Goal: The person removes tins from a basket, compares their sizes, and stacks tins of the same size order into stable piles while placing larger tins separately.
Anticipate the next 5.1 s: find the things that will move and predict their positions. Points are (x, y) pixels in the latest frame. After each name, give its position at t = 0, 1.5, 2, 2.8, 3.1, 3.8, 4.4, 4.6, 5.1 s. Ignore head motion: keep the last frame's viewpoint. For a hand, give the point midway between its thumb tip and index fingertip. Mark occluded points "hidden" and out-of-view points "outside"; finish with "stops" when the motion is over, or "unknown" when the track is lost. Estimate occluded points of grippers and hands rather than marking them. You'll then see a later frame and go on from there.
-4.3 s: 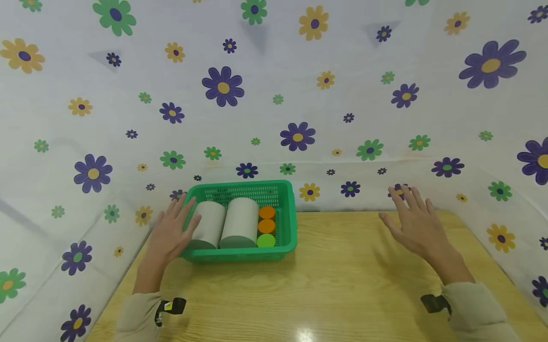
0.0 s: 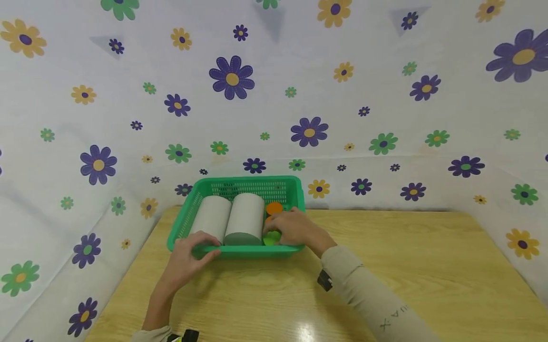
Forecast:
small green round tin: (271, 238) (270, 236) (271, 227) (277, 225) (286, 227) (309, 220) (327, 214) (332, 214) (339, 220)
right hand: (271, 238) (268, 236) (267, 226) (273, 223) (283, 224) (307, 217) (324, 212) (329, 213) (337, 217)

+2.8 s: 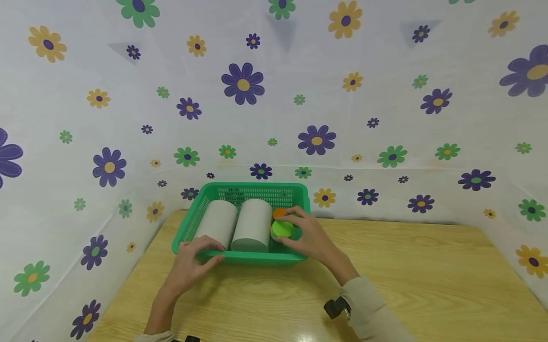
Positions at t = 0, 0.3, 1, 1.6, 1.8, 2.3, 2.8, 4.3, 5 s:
small green round tin: (282, 230) (291, 232) (315, 226) (333, 221) (338, 221) (345, 228) (349, 234) (351, 240) (351, 240)
right hand: (278, 228) (288, 229) (313, 223) (330, 219) (335, 220) (342, 225) (347, 230) (333, 221) (304, 220)

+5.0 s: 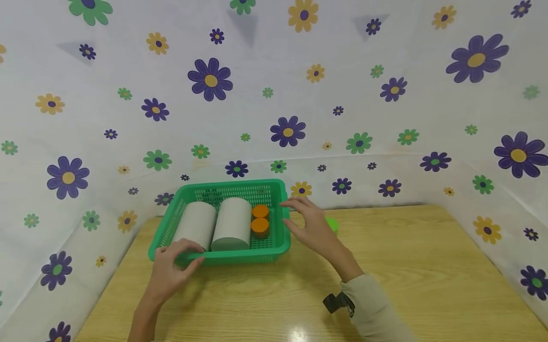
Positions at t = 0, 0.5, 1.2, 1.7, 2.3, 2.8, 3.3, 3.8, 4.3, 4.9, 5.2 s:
small orange round tin: (260, 227) (260, 227) (257, 225) (256, 228) (254, 229) (254, 228) (253, 225) (253, 224) (253, 221) (254, 214) (257, 212)
right hand: (283, 212) (261, 216) (254, 219) (255, 225) (256, 227) (254, 227) (252, 224) (253, 223) (252, 220) (251, 212) (252, 210)

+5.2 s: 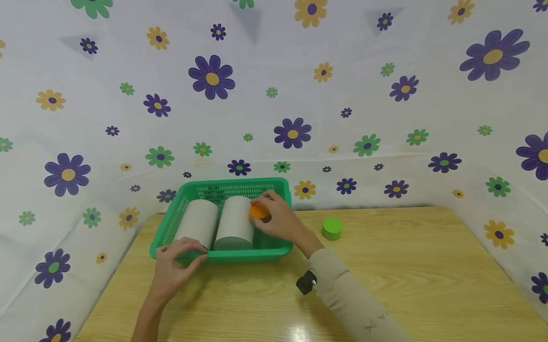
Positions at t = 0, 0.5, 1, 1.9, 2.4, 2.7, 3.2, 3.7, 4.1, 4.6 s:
small orange round tin: (259, 212) (269, 211) (284, 215) (323, 206) (333, 209) (336, 211) (335, 218) stops
right hand: (255, 210) (265, 210) (279, 212) (320, 204) (330, 204) (334, 206) (332, 212) stops

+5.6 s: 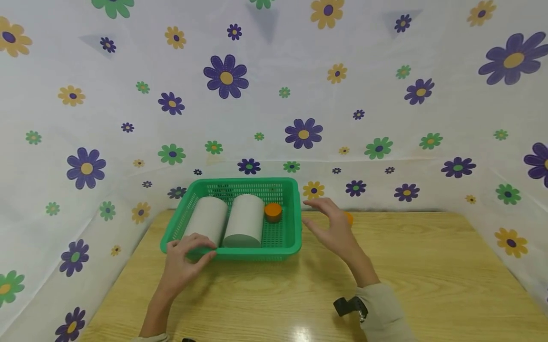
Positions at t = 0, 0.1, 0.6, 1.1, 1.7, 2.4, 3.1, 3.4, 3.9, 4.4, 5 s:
small orange round tin: (273, 212) (273, 212) (273, 212) (273, 212) (269, 212) (268, 213) (267, 208) (268, 205) stops
right hand: (305, 210) (301, 209) (282, 209) (276, 213) (271, 211) (269, 212) (268, 208) (267, 206) stops

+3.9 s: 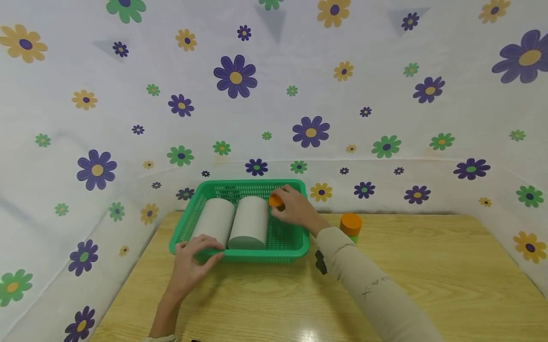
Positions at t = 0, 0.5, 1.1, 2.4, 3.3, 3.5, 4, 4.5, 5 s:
small orange round tin: (277, 201) (277, 202) (278, 205) (293, 217) (314, 216) (322, 212) (341, 205) (353, 205) (355, 209)
right hand: (274, 202) (272, 201) (272, 205) (288, 216) (312, 214) (320, 210) (338, 204) (352, 202) (352, 205)

